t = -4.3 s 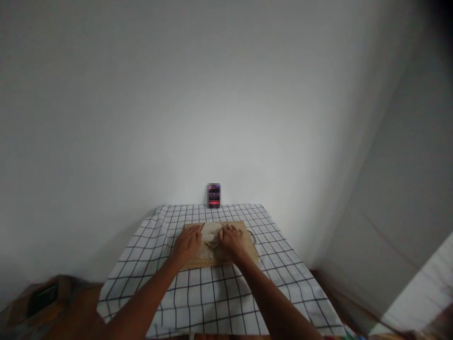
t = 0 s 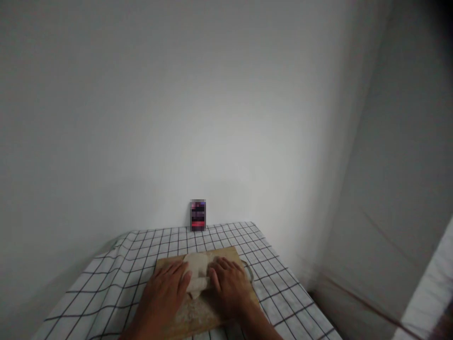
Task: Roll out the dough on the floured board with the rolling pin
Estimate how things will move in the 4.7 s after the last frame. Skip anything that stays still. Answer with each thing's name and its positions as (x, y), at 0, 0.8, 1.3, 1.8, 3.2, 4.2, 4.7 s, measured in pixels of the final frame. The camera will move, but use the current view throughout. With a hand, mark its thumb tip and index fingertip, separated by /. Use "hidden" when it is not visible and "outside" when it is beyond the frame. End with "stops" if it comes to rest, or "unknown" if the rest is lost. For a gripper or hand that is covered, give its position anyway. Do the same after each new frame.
pale wooden rolling pin: (199, 283) (197, 264) (198, 270) (199, 276) (199, 263) (195, 267) (197, 259)
left hand: (186, 277)/(192, 269) (187, 240)/(183, 252) unknown
right hand: (212, 271)/(209, 272) (209, 242)/(211, 250) unknown

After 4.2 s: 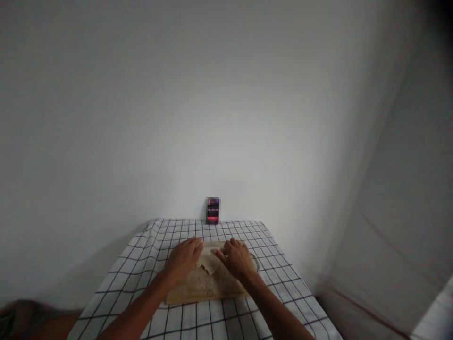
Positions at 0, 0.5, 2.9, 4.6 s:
pale wooden rolling pin: (210, 251) (210, 245) (218, 255) (217, 255)
left hand: (200, 249)/(204, 245) (200, 239)/(203, 239) (210, 246)/(210, 246) (210, 246)/(211, 247)
right hand: (215, 250)/(223, 252) (217, 231)/(219, 231) (226, 242)/(226, 246) (227, 252)/(227, 254)

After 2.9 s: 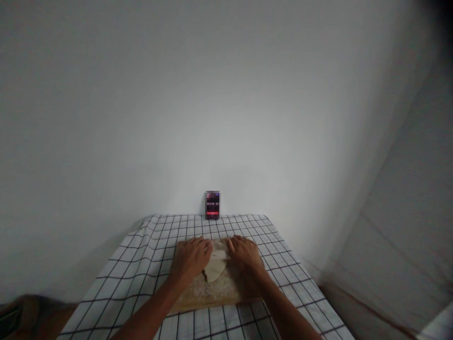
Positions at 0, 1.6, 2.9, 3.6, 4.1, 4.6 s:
pale wooden rolling pin: (219, 255) (218, 255) (223, 246) (220, 267) (221, 249) (220, 246)
left hand: (210, 245)/(210, 244) (209, 246)/(211, 246) (214, 231)/(214, 232) (209, 266)/(215, 252) unknown
right hand: (228, 240)/(228, 244) (229, 252)/(228, 253) (237, 232)/(235, 237) (231, 274)/(230, 259) (229, 236)/(230, 238) (228, 231)/(229, 236)

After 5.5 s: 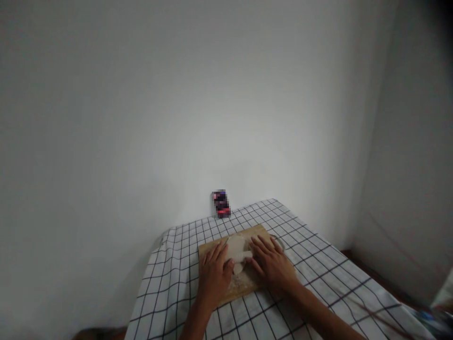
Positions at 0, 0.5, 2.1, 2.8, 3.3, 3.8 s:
pale wooden rolling pin: (241, 256) (236, 240) (236, 245) (239, 246) (242, 261) (236, 244)
left hand: (231, 261)/(231, 246) (229, 230)/(224, 227) unknown
right hand: (250, 260)/(247, 245) (239, 221)/(242, 216) (242, 226)/(243, 227) (243, 232)/(245, 235) (253, 258)/(249, 246) (238, 223)/(239, 222)

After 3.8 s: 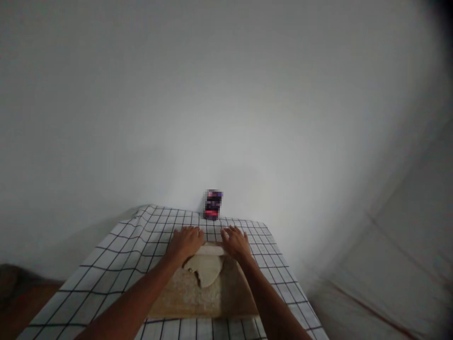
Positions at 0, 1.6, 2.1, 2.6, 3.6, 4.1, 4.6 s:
pale wooden rolling pin: (211, 250) (212, 252) (212, 250) (212, 248) (213, 254) (212, 245) (214, 260)
right hand: (223, 231)/(224, 230) (222, 237)/(223, 245) unknown

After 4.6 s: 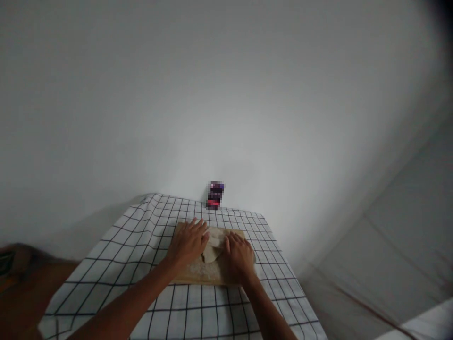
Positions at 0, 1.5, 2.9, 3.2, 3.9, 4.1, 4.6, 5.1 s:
pale wooden rolling pin: (215, 242) (217, 234) (218, 233) (220, 235) (218, 250) (218, 245) (220, 233) (221, 242)
left hand: (207, 235)/(208, 226) (208, 223)/(207, 219) (213, 217)/(210, 216) (214, 221)/(212, 219) (209, 249)/(212, 242) (213, 236)/(214, 231) unknown

